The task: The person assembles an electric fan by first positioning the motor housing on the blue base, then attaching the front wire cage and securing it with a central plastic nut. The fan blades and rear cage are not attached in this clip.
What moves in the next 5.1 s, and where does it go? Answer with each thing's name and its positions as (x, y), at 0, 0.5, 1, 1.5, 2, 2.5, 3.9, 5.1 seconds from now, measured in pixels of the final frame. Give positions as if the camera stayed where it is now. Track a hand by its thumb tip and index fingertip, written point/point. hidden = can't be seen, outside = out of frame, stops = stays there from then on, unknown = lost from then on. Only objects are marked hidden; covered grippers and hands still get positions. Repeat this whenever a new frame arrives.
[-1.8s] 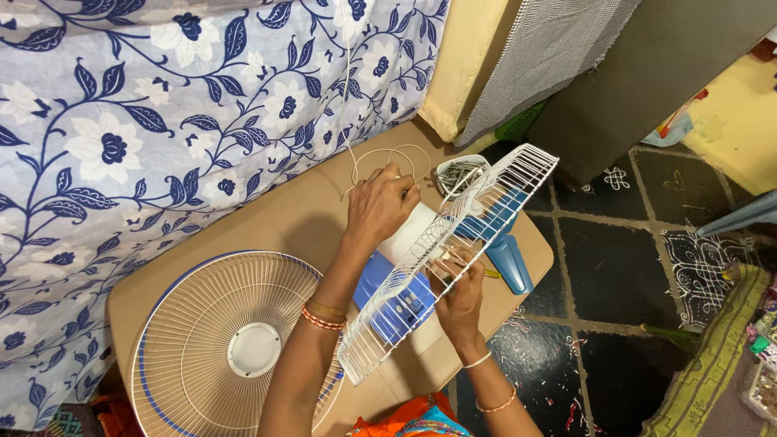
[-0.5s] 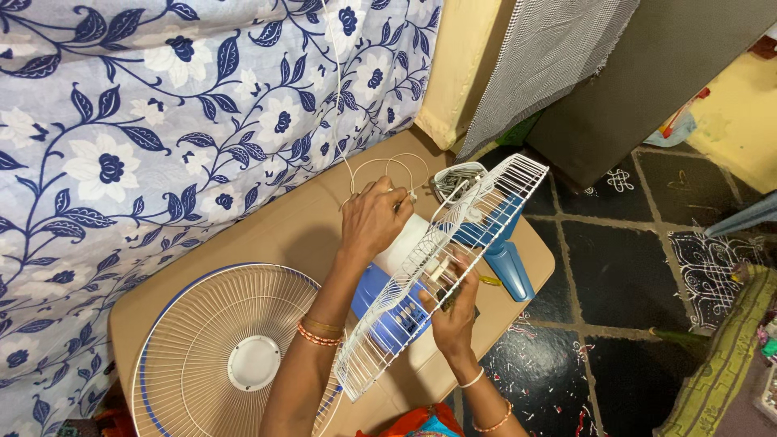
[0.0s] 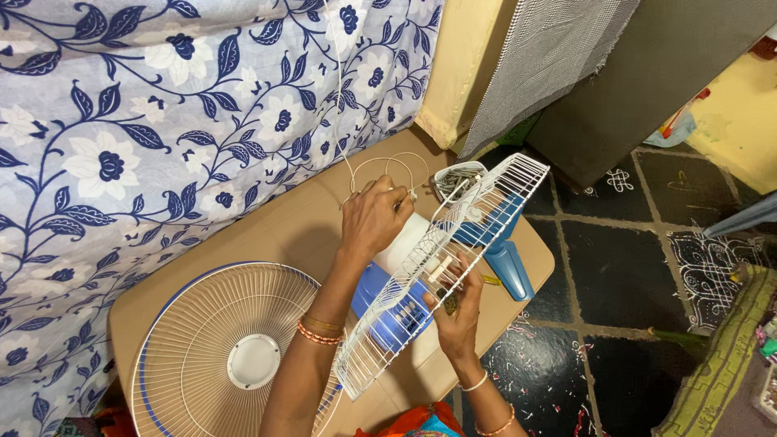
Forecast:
right hand: (426, 296)/(458, 261) (427, 287)/(450, 256) (429, 291)/(454, 262) (431, 295)/(453, 265) (439, 296)/(454, 265) (428, 292)/(451, 261) (422, 289)/(444, 255) (427, 285)/(440, 261)

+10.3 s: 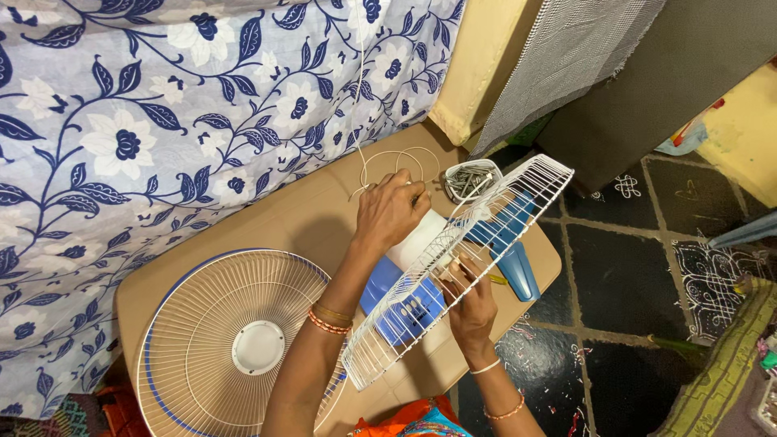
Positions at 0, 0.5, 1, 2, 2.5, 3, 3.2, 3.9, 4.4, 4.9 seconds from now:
right hand: (443, 287)/(454, 268) (457, 283)/(474, 257) (442, 283)/(459, 258) (456, 272)/(464, 254) (454, 269)/(459, 261) (455, 270)/(456, 267) (450, 283)/(472, 253) (442, 282)/(464, 254) stops

